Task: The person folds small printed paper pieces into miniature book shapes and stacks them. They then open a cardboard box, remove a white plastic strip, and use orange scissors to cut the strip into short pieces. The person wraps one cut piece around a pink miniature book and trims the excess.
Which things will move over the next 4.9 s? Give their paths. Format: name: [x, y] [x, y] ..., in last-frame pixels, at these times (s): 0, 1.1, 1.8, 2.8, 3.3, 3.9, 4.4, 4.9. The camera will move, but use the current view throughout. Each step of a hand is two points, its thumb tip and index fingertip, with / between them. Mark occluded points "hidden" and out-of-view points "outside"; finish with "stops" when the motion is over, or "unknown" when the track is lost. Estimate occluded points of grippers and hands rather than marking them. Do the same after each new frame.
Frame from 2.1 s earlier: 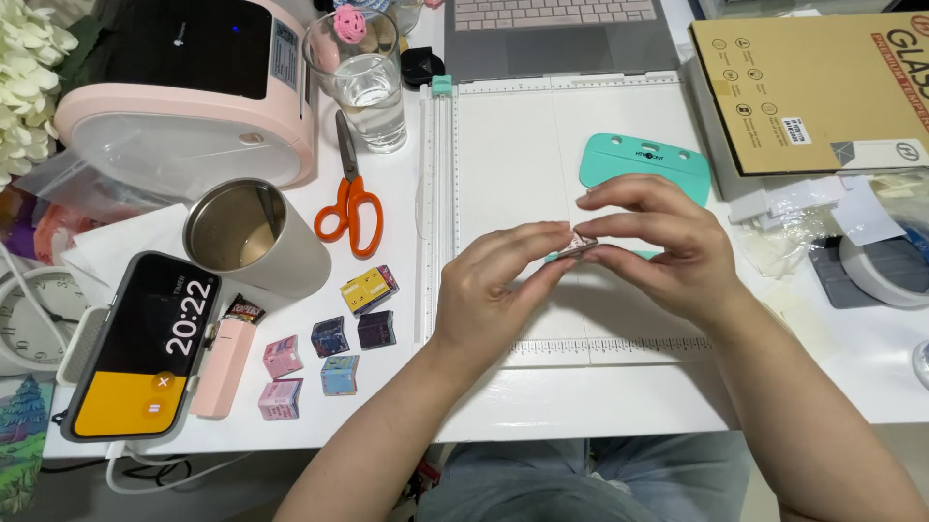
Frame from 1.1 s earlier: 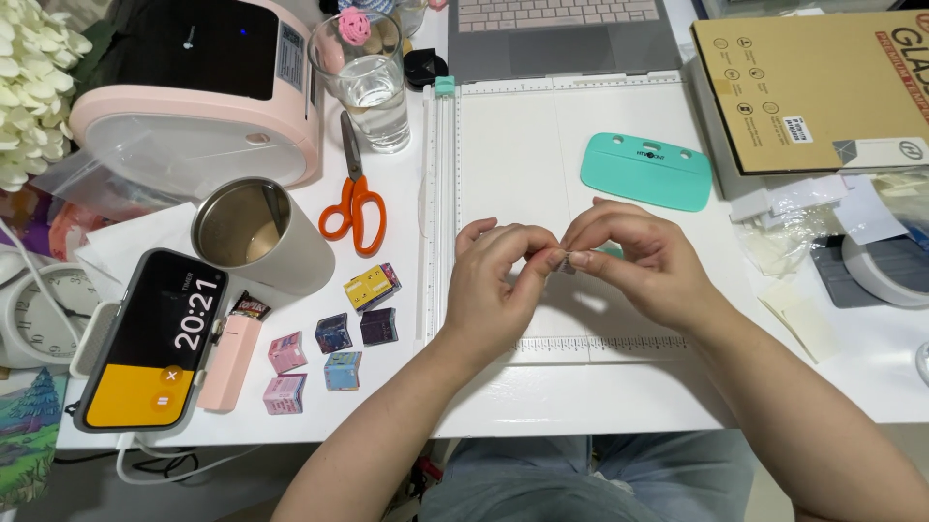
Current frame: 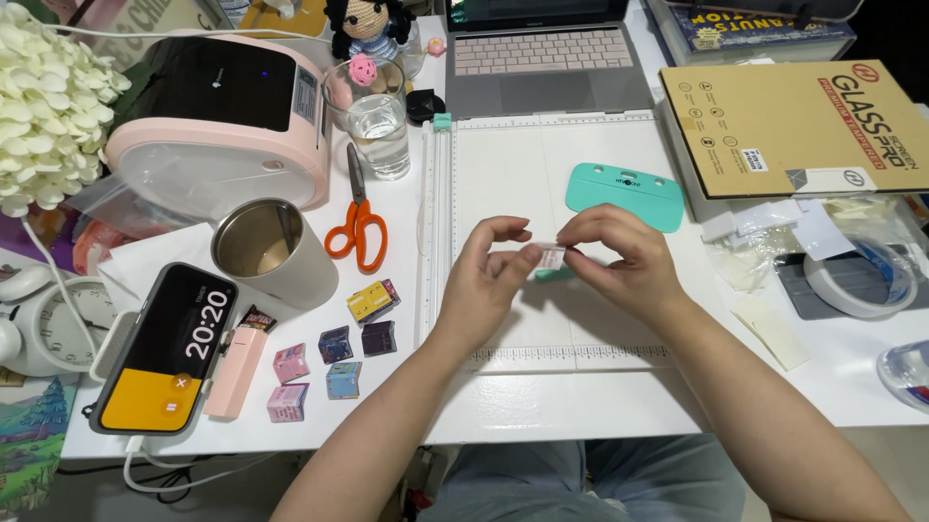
left hand: [537, 249]/[524, 227] [538, 259]/[528, 219] [534, 260]/[540, 245] [537, 266]/[546, 257] [548, 264]/[551, 251] [559, 279]/[558, 251] [556, 269]/[555, 244] [554, 265]/[553, 247]
right hand: [560, 247]/[559, 240] [570, 257]/[566, 243] [557, 259]/[558, 247] [554, 264]/[553, 257] [566, 258]/[555, 265] [571, 280]/[560, 248] [553, 264]/[543, 237] [554, 256]/[548, 248]

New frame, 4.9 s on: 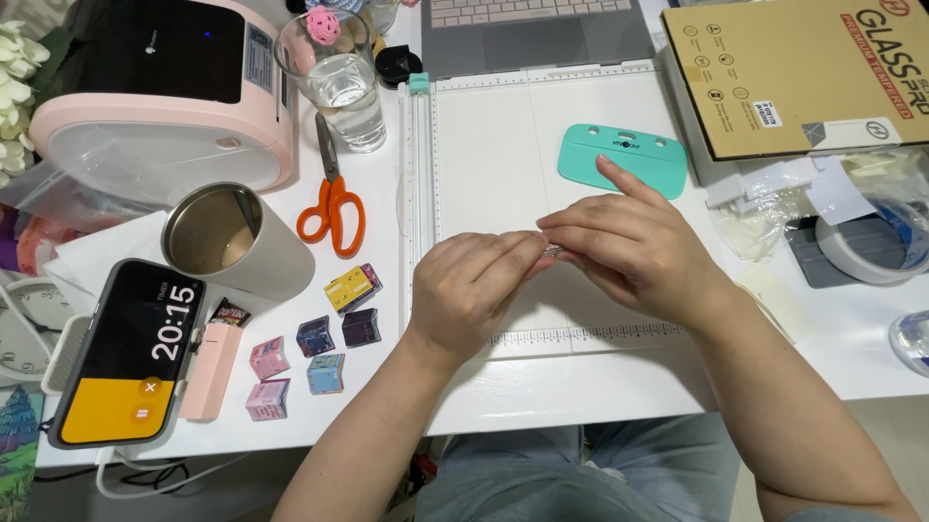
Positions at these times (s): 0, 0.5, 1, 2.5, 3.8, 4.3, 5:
small pink-and-white printed paper piece: [552, 251] [547, 240] [545, 254] [545, 259] hidden [550, 248] [482, 352]
light blue folded miniature book cover: [325, 374] [325, 374] [325, 374] [325, 374] [325, 374] [337, 377] [462, 350]
left hand: [551, 260]/[550, 240] [540, 250]/[540, 251] [537, 260]/[541, 267] [542, 266]/[540, 249] [472, 307]/[441, 269] [344, 385]/[299, 355] [471, 385]/[428, 334]
right hand: [551, 249]/[544, 240] [556, 250]/[559, 252] [549, 261]/[551, 263] [549, 259]/[549, 258] unknown

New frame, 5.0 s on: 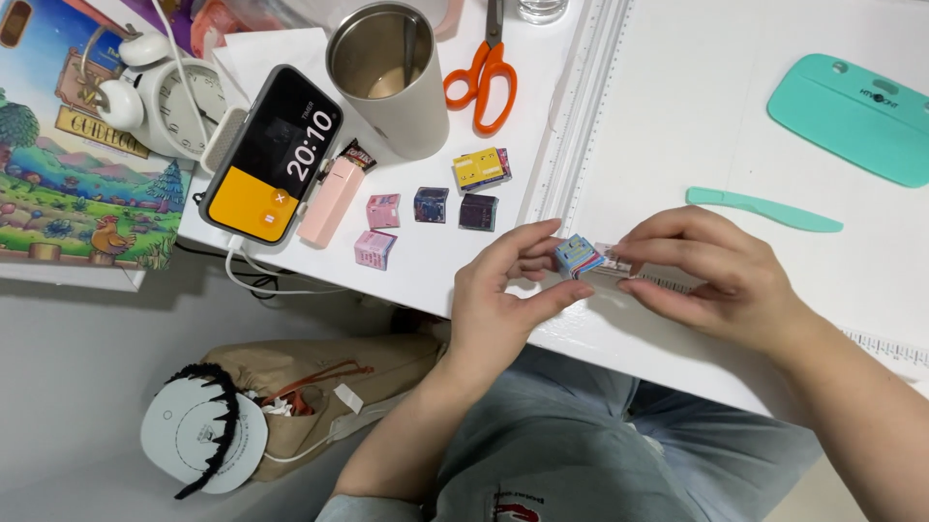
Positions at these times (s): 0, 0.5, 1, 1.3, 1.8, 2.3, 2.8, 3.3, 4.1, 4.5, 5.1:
light blue folded miniature book cover: [578, 257] [588, 263] [590, 268] [564, 268] [437, 264] [441, 263] stops
stack of small printed papers with yellow top: [480, 168] [480, 168] [480, 168] [480, 168] [480, 168] [480, 168] [496, 165] [496, 160] [578, 143] [677, 182] [744, 183]
left hand: [587, 289]/[557, 224] [601, 300]/[571, 231] [607, 302]/[580, 238] [572, 292]/[560, 249] [452, 277]/[425, 239] [470, 250]/[451, 207] [479, 189]/[479, 179] [474, 186]/[487, 160] [607, 173]/[616, 94] [693, 211]/[696, 75] [764, 209]/[699, 81]
right hand: [629, 285]/[621, 253] [611, 313]/[618, 266] [606, 315]/[616, 265] [605, 320]/[603, 272] [617, 290]/[612, 256] [701, 231]/[699, 195] [719, 213]/[713, 186] [727, 211]/[721, 186] [692, 235]/[718, 145] [670, 232]/[683, 156] [722, 205]/[742, 150]

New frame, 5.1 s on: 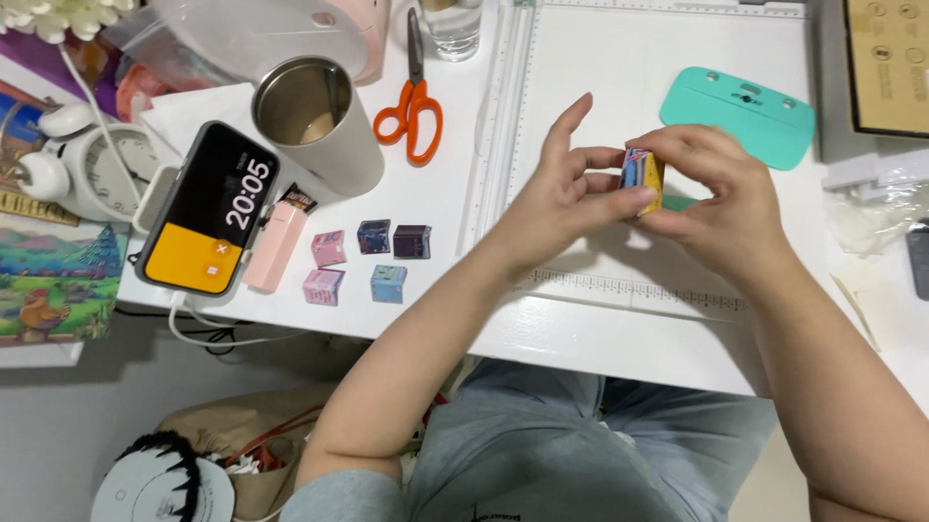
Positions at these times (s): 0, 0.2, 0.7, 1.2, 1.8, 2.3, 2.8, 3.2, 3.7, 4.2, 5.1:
stack of small printed papers with yellow top: [642, 181] [653, 212] [640, 217] [638, 219] [637, 228] [648, 214] [649, 229] [652, 227] [648, 209] [620, 184] [630, 169]
left hand: [644, 200]/[587, 99] [635, 225]/[621, 119] [659, 222]/[636, 122] [657, 212]/[635, 131] [657, 216]/[642, 139] [670, 251]/[659, 175] [663, 234]/[670, 193] [663, 237]/[670, 197] [650, 211]/[675, 179] [635, 202]/[638, 164] [621, 195]/[620, 157]
right hand: [624, 202]/[630, 153] [628, 255]/[636, 170] [617, 269]/[622, 169] [622, 272]/[627, 174] [619, 269]/[633, 168] [636, 263]/[635, 172] [632, 249]/[633, 193] [655, 266]/[647, 192] [636, 233]/[651, 167] [632, 197]/[652, 166] [667, 158]/[679, 155]

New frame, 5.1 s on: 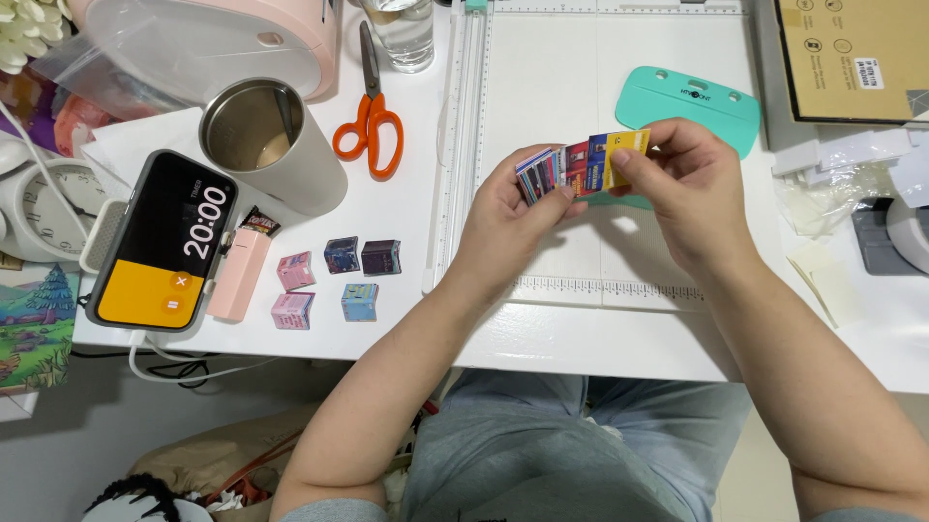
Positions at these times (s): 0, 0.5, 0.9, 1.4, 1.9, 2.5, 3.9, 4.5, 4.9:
stack of small printed papers with yellow top: [581, 167] [576, 171] [564, 182] [555, 179] [554, 192] [537, 224] [557, 214] [557, 239] [403, 188]
left hand: [573, 194]/[570, 156] [572, 195]/[571, 152] [569, 196]/[565, 154] [572, 194]/[561, 137] [557, 206]/[555, 151] [509, 244]/[528, 198] [508, 263]/[528, 200] [522, 267]/[538, 249] [400, 217]/[381, 205]
right hand: [615, 154]/[626, 150] [599, 164]/[605, 163] [583, 185]/[587, 166] [576, 183]/[572, 160] [557, 208]/[551, 168] [543, 240]/[528, 200] [539, 239]/[527, 166] [547, 271]/[541, 146] [553, 240]/[547, 160]

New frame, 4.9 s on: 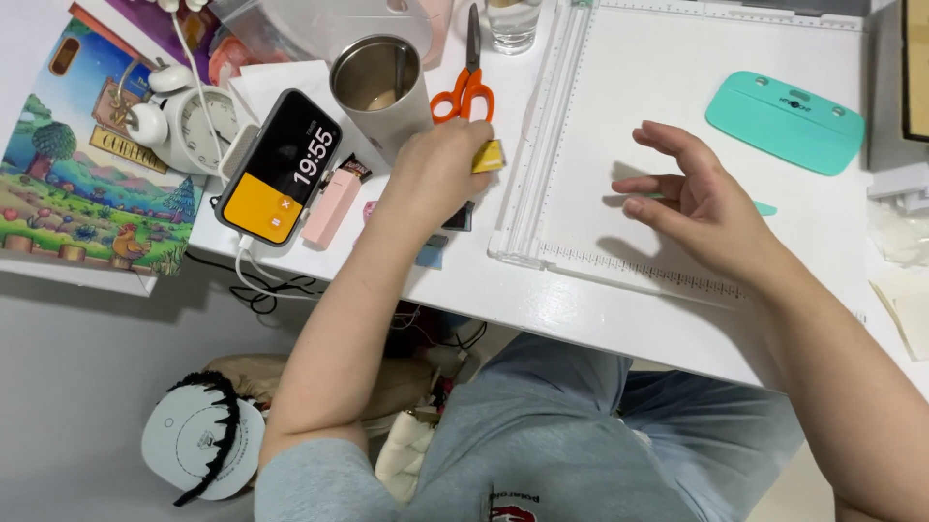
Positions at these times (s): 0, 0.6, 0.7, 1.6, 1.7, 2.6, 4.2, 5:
flat brown cardboard screen protector box: [917, 73] [917, 73] [917, 73] outside outside outside outside outside
wide teal plastic scraper: [785, 123] [785, 123] [785, 123] [785, 123] [785, 123] hidden [632, 119] hidden
slim teal plastic folding knife: [759, 207] [759, 207] [759, 207] [727, 191] [736, 195] hidden hidden hidden
left hand: [485, 176]/[471, 160] [489, 192]/[497, 152] [529, 203]/[537, 153] [652, 197]/[690, 191] [658, 198]/[691, 201] [764, 91]/[776, 79] [675, 86]/[603, 68] unknown
right hand: [633, 209]/[641, 132] [867, 146]/[874, 71] outside outside outside [897, 344]/[850, 301] [867, 285]/[883, 240] [846, 295]/[881, 257]

